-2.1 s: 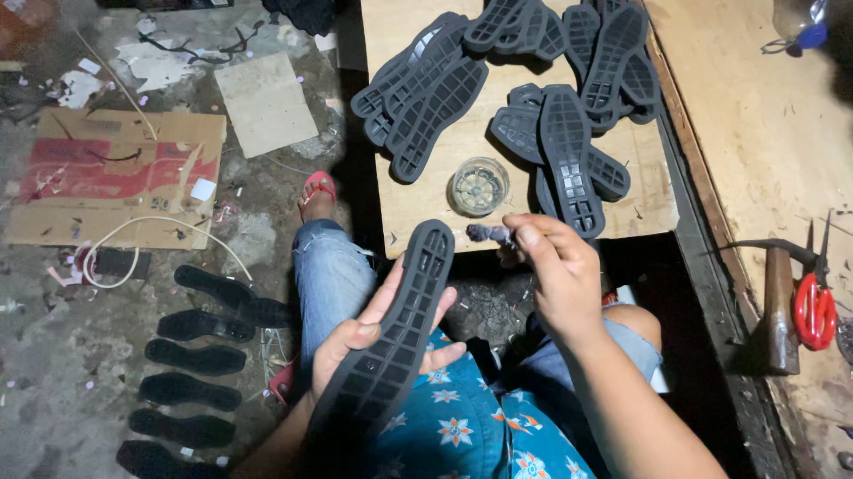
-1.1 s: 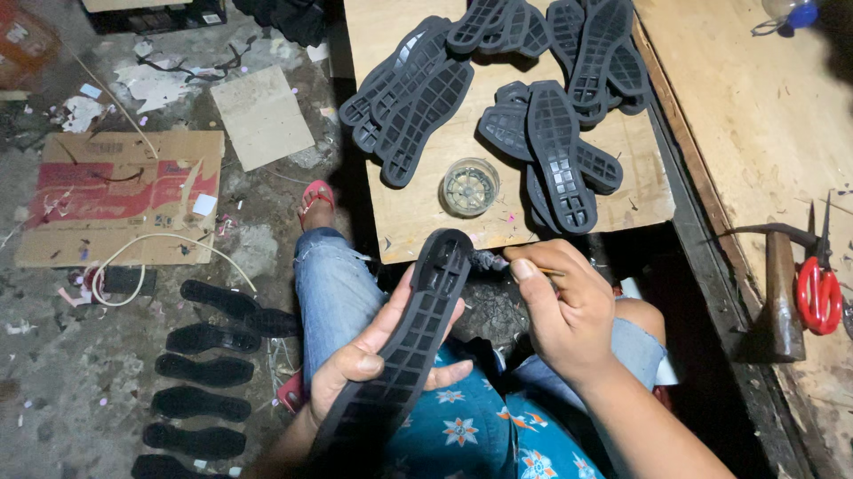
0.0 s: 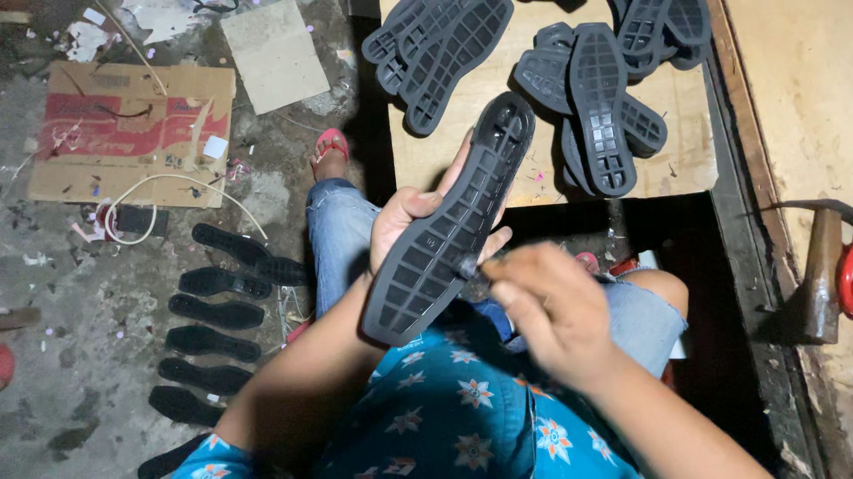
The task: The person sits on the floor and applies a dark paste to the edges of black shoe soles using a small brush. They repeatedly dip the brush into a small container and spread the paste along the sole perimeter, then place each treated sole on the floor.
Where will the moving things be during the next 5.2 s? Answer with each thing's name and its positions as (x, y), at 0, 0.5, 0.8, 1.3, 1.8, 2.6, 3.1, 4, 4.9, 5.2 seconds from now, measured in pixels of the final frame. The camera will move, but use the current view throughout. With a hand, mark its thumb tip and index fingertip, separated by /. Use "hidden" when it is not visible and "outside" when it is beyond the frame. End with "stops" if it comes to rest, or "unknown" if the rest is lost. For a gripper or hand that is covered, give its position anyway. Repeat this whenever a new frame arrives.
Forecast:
black rubber shoe sole: (450, 224) (455, 207) (464, 200) (471, 209) (483, 221) (463, 241) (447, 270) (499, 138) (432, 246) (444, 237)
small dauber brush: (480, 269) (491, 260) (464, 295) (471, 291) (441, 306) (494, 219) (491, 223) (533, 145) (503, 166) (500, 172)
left hand: (425, 203)/(476, 141) (429, 168)/(483, 137) (434, 182)/(487, 123) (449, 178)/(500, 131) (471, 197)/(507, 150) (393, 205)/(486, 165) (404, 230)/(482, 199) (477, 212)/(498, 149) (402, 234)/(467, 177) (413, 200)/(477, 169)
right hand: (504, 284)/(494, 267) (514, 279)/(507, 262) (489, 320)/(482, 299) (493, 319)/(485, 299) (465, 337)/(456, 314) (498, 252)/(495, 225) (505, 247)/(503, 227) (548, 133)/(534, 128) (504, 199)/(506, 178) (504, 201)/(505, 181)

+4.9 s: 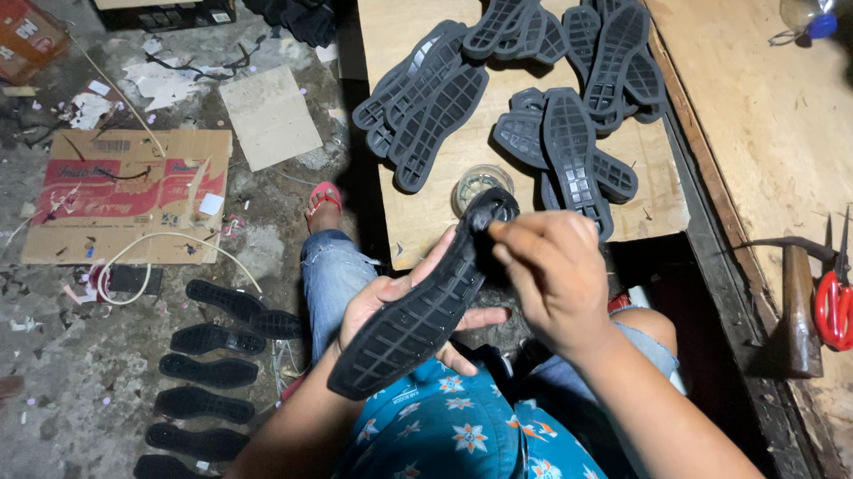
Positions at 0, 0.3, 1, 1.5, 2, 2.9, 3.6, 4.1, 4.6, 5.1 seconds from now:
black rubber shoe sole: (426, 299) (438, 291) (420, 238) (409, 231) (421, 281) (423, 308) (426, 260) (411, 314) (301, 367) (233, 359)
small dauber brush: (489, 225) (487, 229) (406, 347) (426, 339) (484, 273) (490, 246) (426, 286) (401, 385) (509, 280) (541, 265)
left hand: (397, 291)/(457, 231) (406, 258)/(466, 224) (366, 196)/(412, 165) (333, 196)/(406, 150) (373, 246)/(442, 203) (381, 289)/(451, 243) (399, 236)/(429, 187) (369, 291)/(410, 243) (300, 380)/(304, 351) (245, 359)/(232, 351)
right hand: (493, 255)/(493, 236) (493, 256)/(493, 238) (431, 388)/(411, 354) (445, 366)/(438, 343) (505, 291)/(500, 277) (503, 263)/(495, 254) (435, 326)/(426, 310) (424, 382)/(415, 366) (529, 283)/(522, 274) (554, 272)/(549, 271)

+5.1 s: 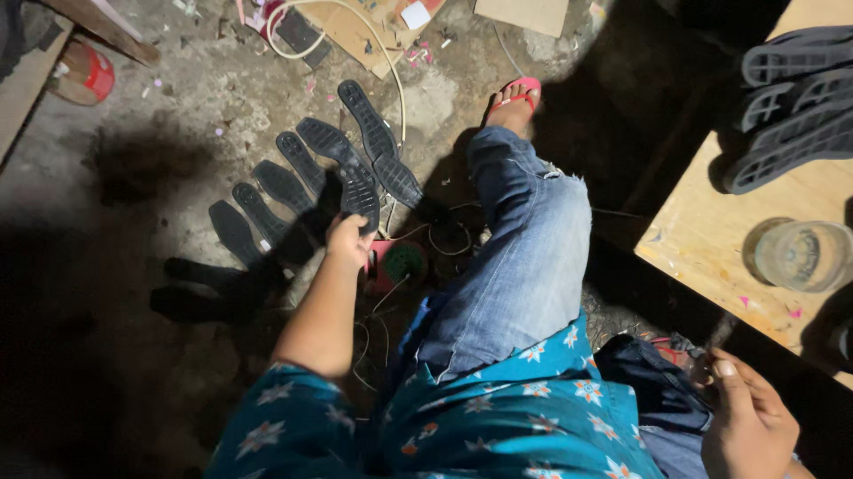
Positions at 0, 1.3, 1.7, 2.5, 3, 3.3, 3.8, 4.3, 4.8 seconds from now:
black rubber shoe sole: (357, 194) (377, 202) stops
black rubber shoe sole: outside outside outside outside outside outside (510, 311) (545, 311) (611, 325)
small dauber brush: (713, 346) (653, 351) (647, 357) (651, 342) (658, 340) (648, 340) (723, 326) (759, 261) (805, 268)
left hand: (370, 204)/(361, 186) outside/(641, 429) outside outside outside outside (526, 213)/(562, 247) (533, 304)/(551, 264) (604, 320)/(640, 260)
right hand: (725, 364)/(714, 357) (666, 348)/(655, 337) (661, 367)/(654, 356) (666, 339)/(652, 327) (680, 328)/(658, 320) (667, 328)/(647, 321) (731, 346)/(727, 331) (756, 269)/(768, 259) (818, 277)/(821, 266)

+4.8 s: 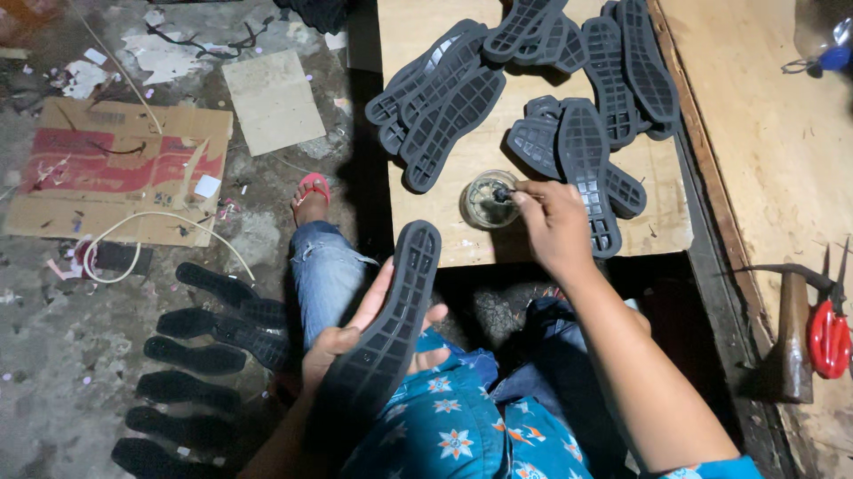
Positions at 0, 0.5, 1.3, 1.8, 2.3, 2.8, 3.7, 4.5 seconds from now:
black rubber shoe sole: (384, 333) (416, 335) (393, 333) (361, 347) (365, 343) (377, 340) (389, 343) (400, 315)
small dauber brush: (509, 194) (472, 273) (513, 208) (498, 203) (507, 190) (511, 218) (502, 262) (480, 280)
left hand: (351, 340)/(396, 266) (370, 349)/(444, 269) (349, 348)/(406, 274) (360, 336)/(398, 272) (325, 341)/(395, 278) (328, 329)/(405, 267) (332, 342)/(422, 280) (352, 317)/(440, 240)
right hand: (518, 195)/(518, 186) (487, 296)/(486, 274) (532, 215)/(525, 206) (501, 204)/(507, 196) (513, 194)/(515, 187) (515, 223)/(516, 212) (514, 269)/(506, 257) (498, 299)/(493, 286)

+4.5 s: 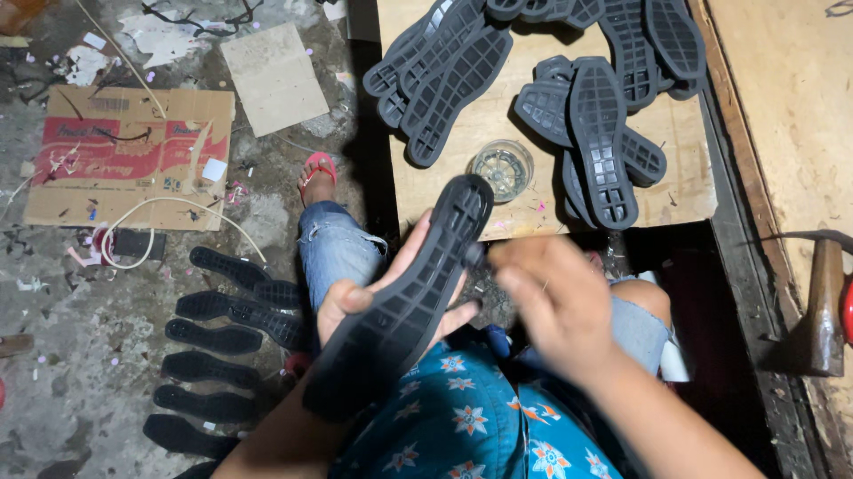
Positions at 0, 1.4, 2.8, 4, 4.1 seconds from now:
black rubber shoe sole: (404, 295) (475, 231) (478, 269) (467, 311) (468, 298)
small dauber brush: (486, 258) (487, 316) (485, 278) (532, 236) (503, 277)
left hand: (354, 299)/(445, 217) (460, 199)/(498, 148) (428, 214)/(500, 179) (404, 255)/(497, 241) (421, 223)/(499, 234)
right hand: (505, 277)/(500, 264) (502, 342)/(503, 325) (495, 305)/(500, 290) (551, 252)/(547, 242) (523, 275)/(517, 263)

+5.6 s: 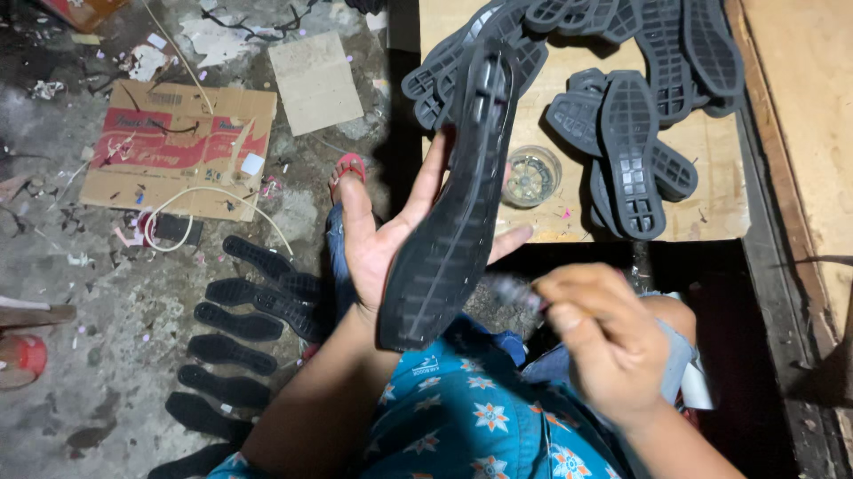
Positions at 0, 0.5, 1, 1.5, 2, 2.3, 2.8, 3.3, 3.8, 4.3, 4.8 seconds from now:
black rubber shoe sole: (457, 206) (453, 282) (453, 314) (451, 325) (438, 306) (458, 299) (462, 234) (456, 248) (339, 294) (316, 368) (298, 384)
small dauber brush: (526, 295) (527, 293) (579, 220) (545, 237) (477, 316) (542, 225) (441, 332) (514, 263) (558, 285) (556, 263) (552, 257)
left hand: (339, 179)/(450, 132) (378, 216)/(494, 210) (380, 250)/(501, 244) (398, 268)/(498, 251) (375, 237)/(474, 226) (408, 227)/(496, 226) (399, 173)/(466, 150) (395, 183)/(462, 160) (303, 272)/(333, 258) (303, 359)/(301, 352) (292, 372)/(297, 355)
right hand: (559, 309)/(548, 294) (548, 291)/(534, 281) (608, 222)/(595, 210) (561, 239)/(554, 227) (499, 325)/(495, 316) (548, 248)/(545, 236) (461, 358)/(454, 336) (528, 273)/(526, 270) (581, 279)/(574, 275) (582, 258)/(572, 260) (573, 252)/(566, 251)

